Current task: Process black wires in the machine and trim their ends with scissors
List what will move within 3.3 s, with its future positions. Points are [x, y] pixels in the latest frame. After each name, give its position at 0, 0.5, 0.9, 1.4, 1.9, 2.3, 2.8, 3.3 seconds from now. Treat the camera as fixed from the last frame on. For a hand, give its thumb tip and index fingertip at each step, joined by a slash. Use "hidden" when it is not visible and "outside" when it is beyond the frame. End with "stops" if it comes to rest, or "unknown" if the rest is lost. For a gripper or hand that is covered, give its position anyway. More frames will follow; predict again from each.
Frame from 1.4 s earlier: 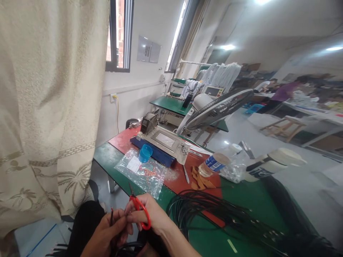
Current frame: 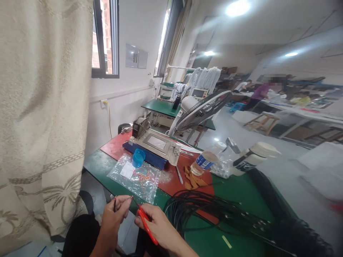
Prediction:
red-handled scissors: [144, 218] [150, 209] [148, 196] [141, 205] [142, 200] [142, 200] [143, 203] [142, 204]
black wire: [126, 204] [135, 196] [136, 201] [130, 209] [132, 208] [132, 209] [133, 213] [132, 210]
black wire: [115, 207] [124, 196] [125, 202] [119, 207] [119, 209] [118, 210] [120, 213] [118, 211]
left hand: [131, 198]/[131, 199] [140, 192]/[137, 194] [137, 199]/[138, 198] [131, 204]/[131, 213] [132, 204]/[130, 217] [132, 205]/[130, 218] [134, 210]/[131, 220] [133, 208]/[133, 218]
right hand: [136, 219]/[145, 225] [143, 209]/[156, 218] [142, 191]/[140, 204] [132, 208]/[134, 215] [133, 201]/[138, 214] [134, 198]/[139, 216] [133, 204]/[140, 219] [135, 203]/[137, 220]

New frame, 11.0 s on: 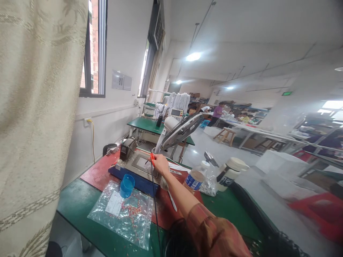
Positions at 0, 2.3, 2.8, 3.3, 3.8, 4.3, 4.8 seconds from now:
red-handled scissors: [152, 158] outside outside outside outside outside outside
black wire: [155, 203] outside hidden hidden hidden hidden hidden
right hand: [149, 158]/[151, 161] outside/[184, 252] outside outside outside outside outside

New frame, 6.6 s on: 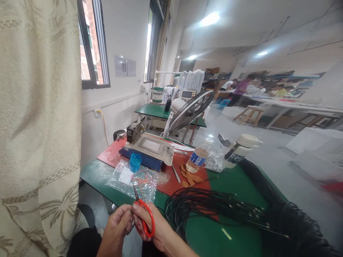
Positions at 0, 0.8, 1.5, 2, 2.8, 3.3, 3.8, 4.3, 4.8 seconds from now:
red-handled scissors: [141, 206] [141, 209] [141, 207] [133, 226] [146, 158] [146, 157] [164, 138] [161, 140] [160, 140]
black wire: [132, 221] [130, 230] [131, 227] [124, 218] [150, 181] [151, 180] [167, 173] stops
left hand: [130, 210]/[134, 211] [129, 209]/[131, 209] [129, 211]/[132, 213] [126, 206]/[127, 204] unknown
right hand: [134, 203]/[136, 225] [132, 209]/[134, 223] [133, 204]/[134, 219] [132, 225]/[124, 221] [139, 157]/[142, 161] [140, 156]/[140, 157] [158, 136]/[158, 137] [157, 139]/[157, 140] [157, 140]/[157, 141]

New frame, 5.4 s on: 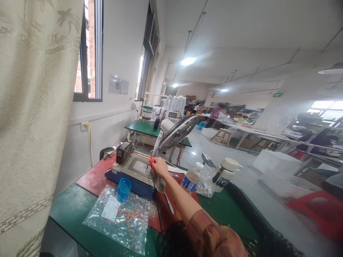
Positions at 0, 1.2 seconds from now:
left hand: [95, 202]/[104, 203] [97, 212]/[103, 212]

